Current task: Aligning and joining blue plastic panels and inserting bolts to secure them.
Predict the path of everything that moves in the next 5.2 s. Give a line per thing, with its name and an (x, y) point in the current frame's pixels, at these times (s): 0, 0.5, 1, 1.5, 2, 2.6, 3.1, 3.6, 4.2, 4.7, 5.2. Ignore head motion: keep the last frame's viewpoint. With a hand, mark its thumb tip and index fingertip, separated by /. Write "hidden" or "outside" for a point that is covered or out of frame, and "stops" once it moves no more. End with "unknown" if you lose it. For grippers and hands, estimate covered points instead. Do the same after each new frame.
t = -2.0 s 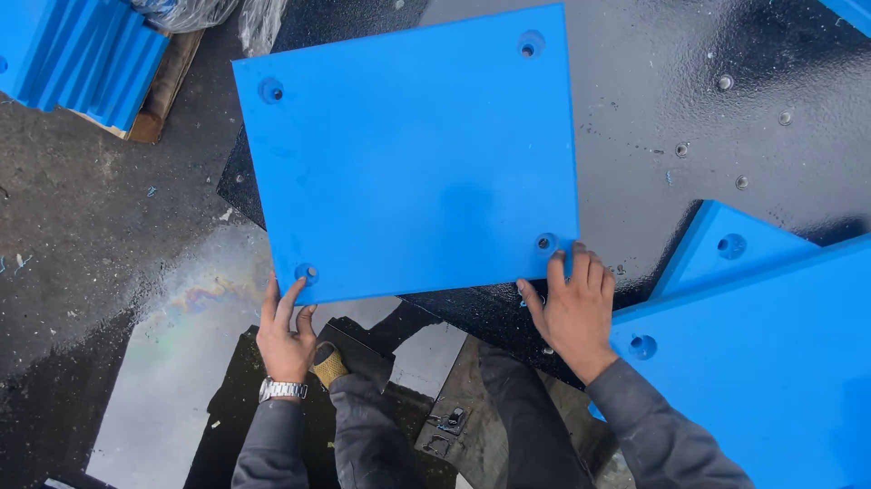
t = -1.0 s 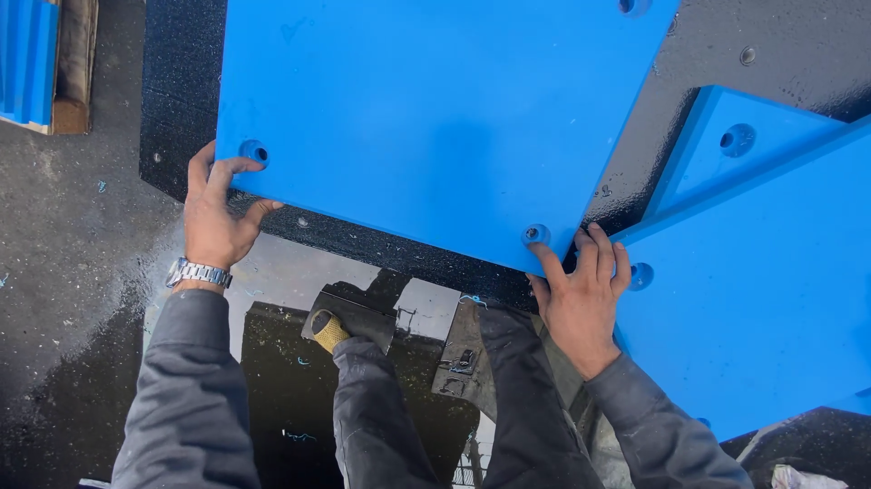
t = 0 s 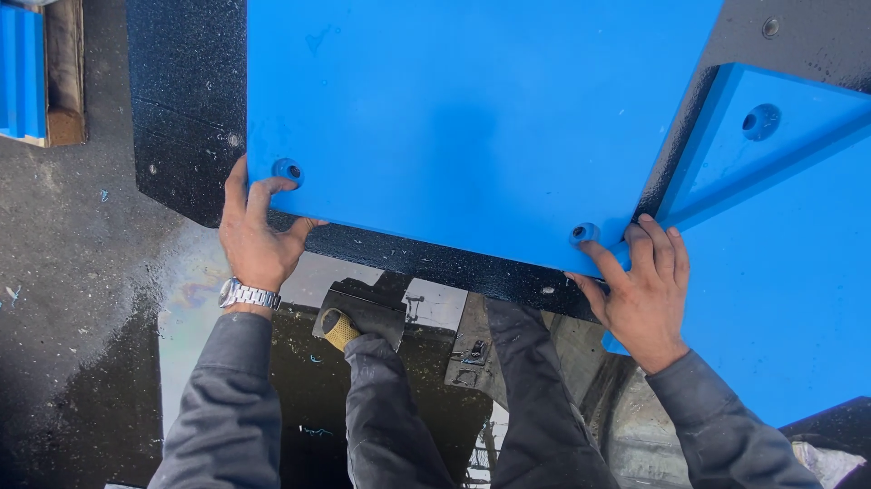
blue rectangular four-hole panel: (465, 95) (482, 100) (470, 85) (469, 91) (478, 100) (488, 99) (492, 102) (492, 103) (476, 81) (457, 81) (474, 80)
left hand: (330, 218)/(290, 179) (336, 228)/(262, 160) (320, 210)/(294, 167) (318, 213)/(296, 172) (320, 210)/(302, 171) (328, 202)/(306, 170) (326, 202)/(302, 171) (326, 202)/(302, 172) (325, 180)/(296, 141) (325, 175)/(297, 134) (326, 187)/(296, 141)
right hand: (572, 278)/(584, 244) (578, 282)/(603, 265) (578, 275)/(604, 259) (571, 277)/(601, 262) (569, 276)/(602, 262) (576, 275)/(606, 244) (580, 273)/(604, 239) (587, 278)/(613, 244) (611, 229)/(625, 195) (553, 306)/(577, 285) (582, 237)/(617, 188)

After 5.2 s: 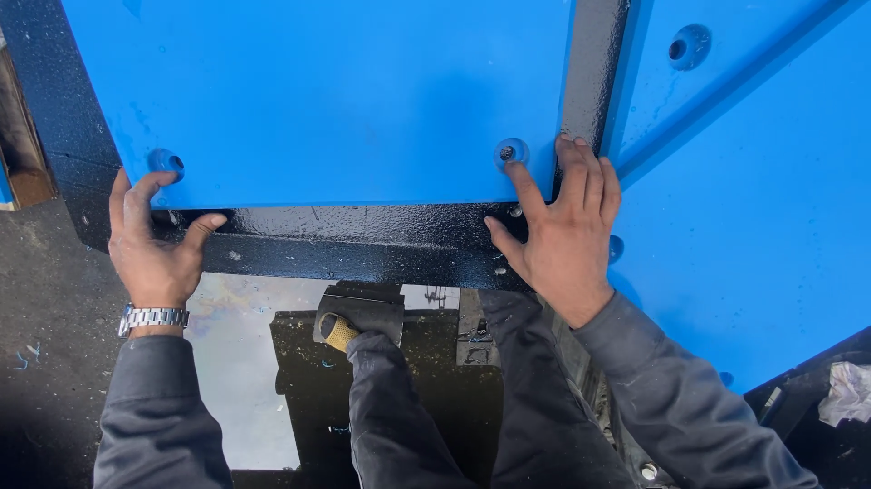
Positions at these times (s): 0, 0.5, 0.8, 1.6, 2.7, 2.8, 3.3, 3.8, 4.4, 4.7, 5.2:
blue rectangular four-hole panel: (333, 75) (365, 104) (361, 97) (363, 97) (360, 53) (377, 53) (423, 43) (383, 87) (354, 105) (351, 105) outside
left hand: (225, 218)/(171, 180) (239, 238)/(197, 214) (239, 235)/(198, 213) (229, 233)/(197, 208) (221, 241)/(193, 207) (220, 238)/(188, 204) (210, 229)/(184, 189) (221, 241)/(203, 197) (228, 239)/(206, 209) (230, 244)/(204, 206) outside
right hand: (495, 221)/(514, 162) (507, 264)/(517, 231) (508, 255)/(521, 220) (507, 264)/(519, 231) (518, 262)/(535, 242) (520, 259)/(537, 237) (544, 248)/(559, 220) (511, 242)/(525, 209) (516, 247)/(529, 210) (516, 249)/(530, 210) outside

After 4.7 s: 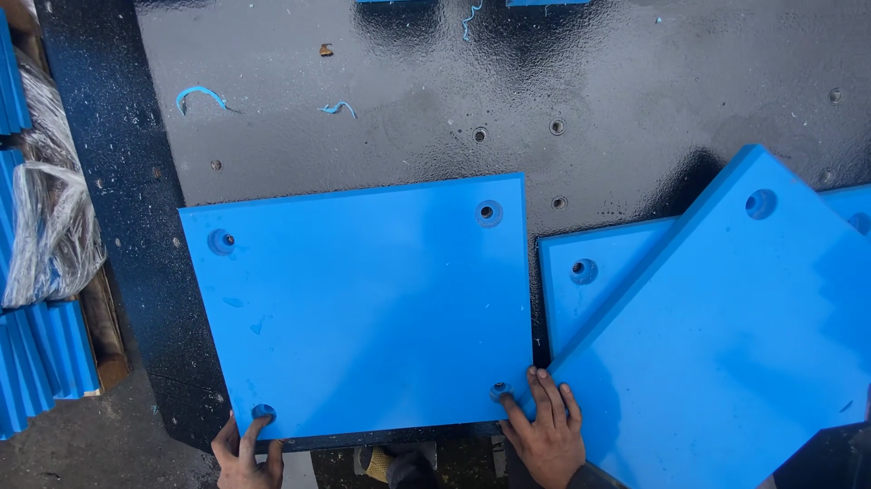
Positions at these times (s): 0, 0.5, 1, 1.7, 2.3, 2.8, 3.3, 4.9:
left hand: (285, 435)/(267, 412) (517, 280)/(514, 274) (763, 145)/(753, 134) outside outside outside outside (432, 337)/(377, 314)
right hand: (498, 424)/(503, 394) (732, 119)/(748, 99) outside outside outside outside outside (439, 300)/(429, 297)

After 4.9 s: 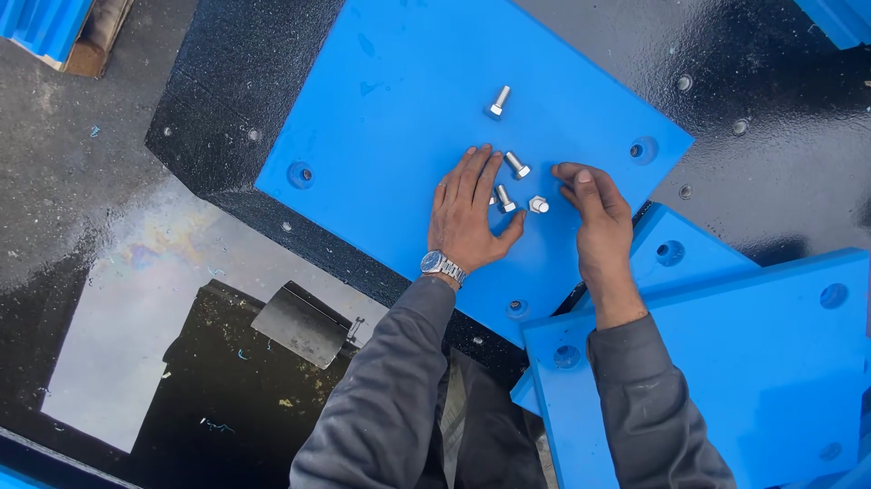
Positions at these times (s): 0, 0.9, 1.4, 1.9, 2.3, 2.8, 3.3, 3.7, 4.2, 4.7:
silver hex bolt: (539, 205) (539, 205) (539, 205) (539, 205) (539, 205) (608, 192) (648, 155) stops
left hand: (518, 215)/(499, 153) (528, 208)/(501, 159) (528, 205)/(503, 159) (530, 208)/(509, 161) (524, 217)/(506, 170) (518, 221)/(506, 173) (516, 217)/(505, 175) (512, 218)/(504, 178) stops
right hand: (586, 172)/(565, 170) outside unknown

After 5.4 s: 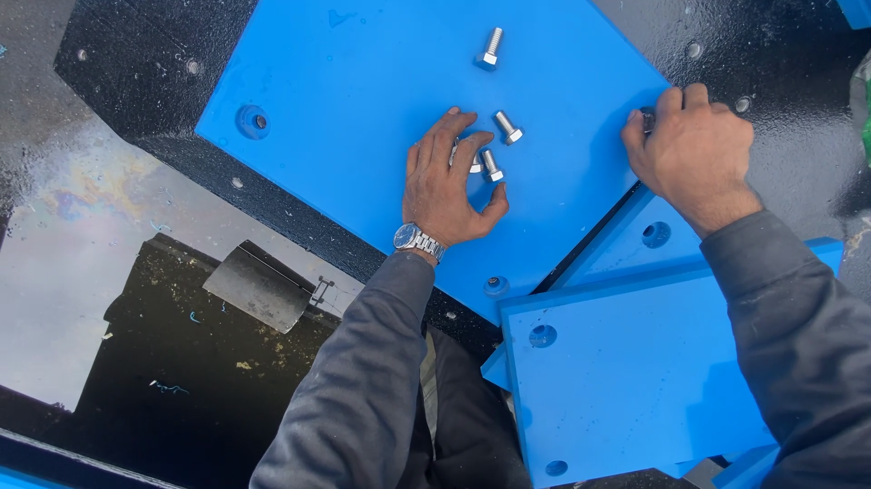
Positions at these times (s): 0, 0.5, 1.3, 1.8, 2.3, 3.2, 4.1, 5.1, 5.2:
silver hex bolt: (491, 166) (491, 166) (521, 279) (506, 288) (503, 289) (503, 288) (505, 281) (504, 280) (504, 288)
flat silver washer: hidden (455, 175) (487, 275) (496, 287) hidden hidden hidden hidden hidden
left hand: (495, 186)/(488, 140) (472, 180)/(470, 137) (478, 313)/(486, 282) (491, 324)/(478, 274) (484, 326)/(476, 276) (444, 341)/(433, 304) (413, 345)/(405, 325) (410, 334)/(405, 318) (410, 334)/(405, 319)
right hand: (639, 114)/(673, 124) (491, 190)/(516, 171) (523, 292)/(531, 276) (509, 304)/(517, 287) (492, 299)/(503, 285) (491, 299)/(514, 300) (494, 290)/(513, 296) (495, 294)/(516, 297) (493, 299)/(514, 298)

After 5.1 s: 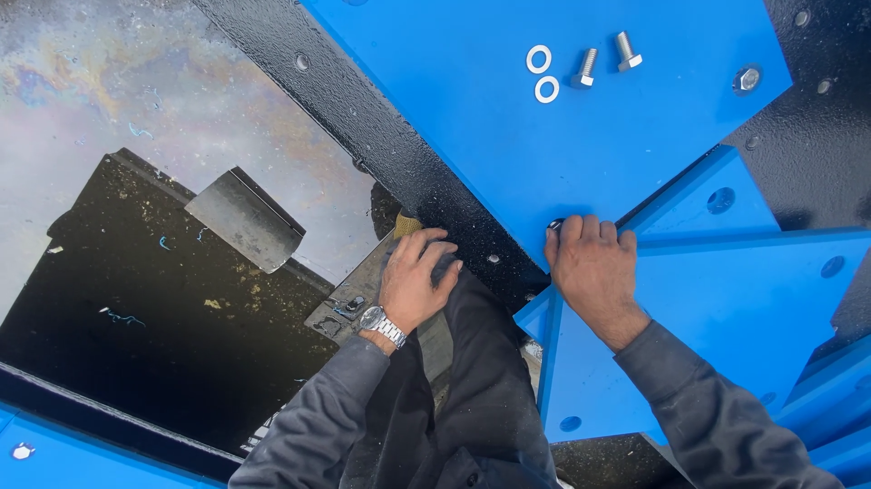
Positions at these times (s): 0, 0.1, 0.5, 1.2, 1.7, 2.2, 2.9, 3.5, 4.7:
left hand: (457, 267)/(452, 250) (457, 266)/(453, 250) (457, 267)/(453, 250) (446, 246)/(440, 230) (359, 53)/(293, 20) outside (334, 13)/outside (336, 15)/outside (332, 12)/outside
right hand: (550, 237)/(574, 241) (550, 240)/(574, 241) (546, 241)/(571, 241) (546, 241)/(568, 239) (544, 247)/(567, 237) (545, 242)/(567, 249) (547, 243)/(573, 243) (554, 238)/(582, 248) (527, 341)/(539, 313)

